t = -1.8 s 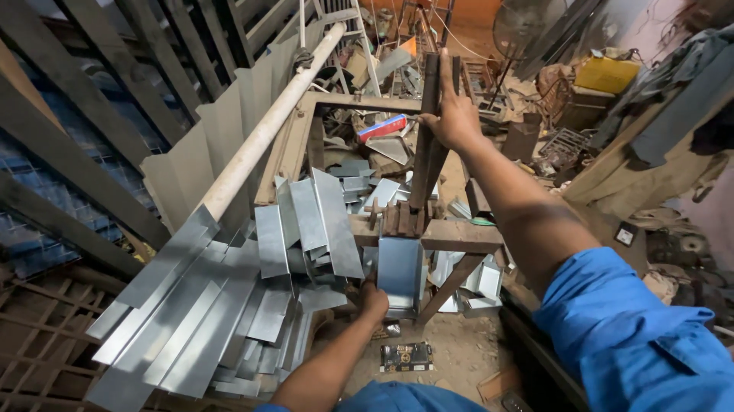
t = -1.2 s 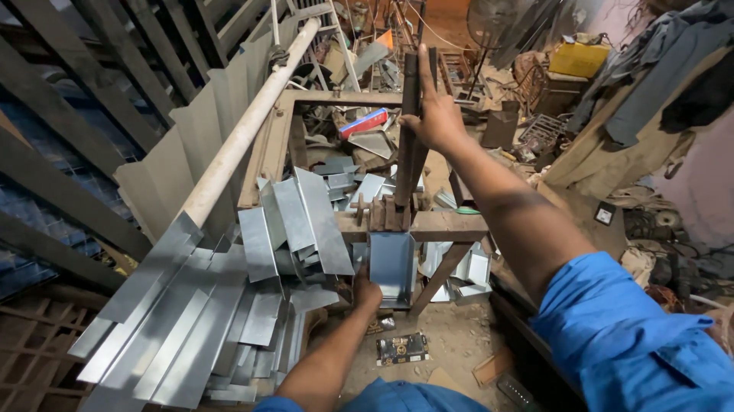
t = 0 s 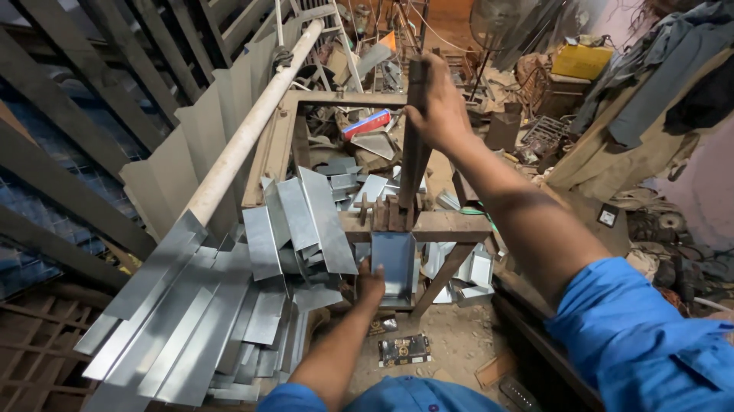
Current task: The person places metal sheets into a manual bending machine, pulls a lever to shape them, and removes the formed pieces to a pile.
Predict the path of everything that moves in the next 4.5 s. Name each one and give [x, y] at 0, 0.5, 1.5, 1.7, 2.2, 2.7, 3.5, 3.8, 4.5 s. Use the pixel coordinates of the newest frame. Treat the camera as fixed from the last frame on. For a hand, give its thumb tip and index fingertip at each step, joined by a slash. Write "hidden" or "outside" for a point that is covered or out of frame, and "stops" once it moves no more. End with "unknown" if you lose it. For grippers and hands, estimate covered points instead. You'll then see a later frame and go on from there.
rusty steel pipe lever: [413, 140] [412, 138] [411, 138] [411, 138] [419, 141] [428, 149] [443, 209] [441, 228] [430, 249]
galvanized sheet metal channel: [393, 268] [392, 267] [391, 267] [391, 268] [395, 268] [407, 300] stops
left hand: [380, 264]/[372, 255] [373, 252]/[373, 250] [372, 254]/[374, 252] [371, 252]/[372, 249] [394, 279]/[375, 264] [411, 137]/[417, 134] [455, 193]/[470, 184] [456, 222]/[467, 216] [460, 249]/[470, 242]
right hand: [408, 108]/[427, 52] [407, 107]/[429, 49] [406, 107]/[427, 49] [403, 103]/[425, 54] [408, 95]/[429, 60] [419, 105]/[441, 71] [423, 211]/[434, 194] [423, 233]/[430, 214] [430, 269]/[439, 243]

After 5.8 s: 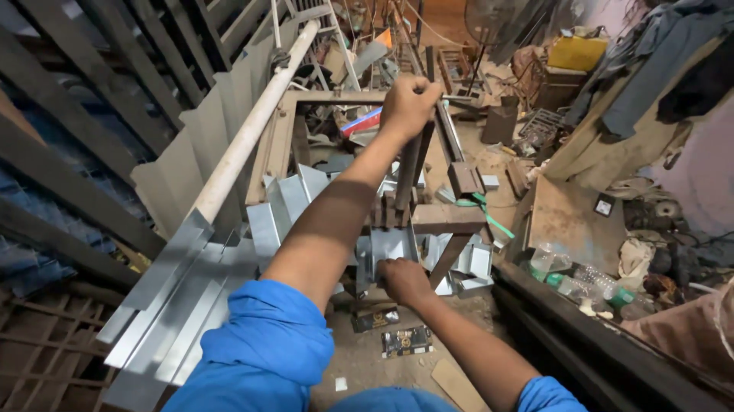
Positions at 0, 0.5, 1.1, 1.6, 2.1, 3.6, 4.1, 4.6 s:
rusty steel pipe lever: [409, 151] [409, 154] [407, 139] [410, 136] [408, 133] [407, 139] [407, 239] [405, 244]
galvanized sheet metal channel: [392, 250] [391, 251] [391, 248] [391, 247] [394, 244] [397, 274] [467, 239] [459, 222]
left hand: [439, 84]/[434, 99] [437, 81]/[435, 100] [432, 58]/[433, 80] [433, 56]/[433, 77] [429, 49]/[430, 67] [428, 66]/[430, 85] [435, 258]/[427, 261] [432, 271]/[428, 268]
right hand: [383, 280]/[385, 274] [380, 282]/[380, 272] [381, 283]/[381, 274] [384, 286]/[382, 273] [386, 287]/[387, 276] [398, 303]/[404, 278] [445, 292]/[442, 282] [446, 282]/[437, 272]

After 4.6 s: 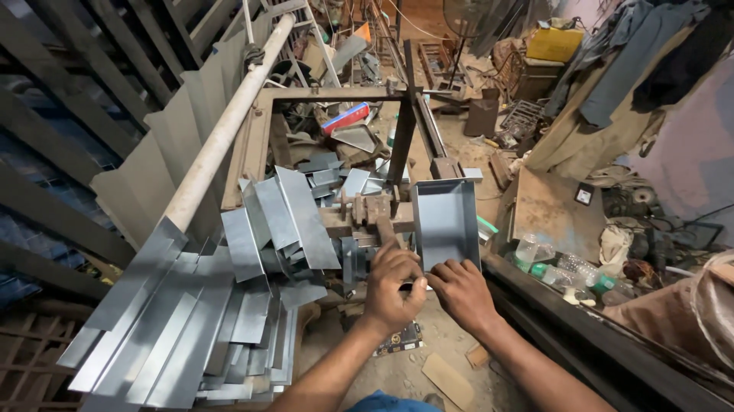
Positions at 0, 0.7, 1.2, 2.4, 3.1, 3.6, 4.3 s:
galvanized sheet metal channel: [446, 225] [452, 264] [436, 322] hidden hidden hidden hidden
left hand: [422, 280]/[417, 277] [420, 281]/[415, 279] [422, 281]/[417, 279] [427, 283]/[421, 280] [424, 289]/[417, 282] [335, 281]/[320, 256] [238, 252]/[224, 242]
right hand: [436, 287]/[426, 277] [434, 316]/[433, 309] [441, 356]/[445, 342] [484, 299]/[482, 279] [438, 357]/[435, 346] [403, 326]/[416, 260] [381, 304]/[384, 283]

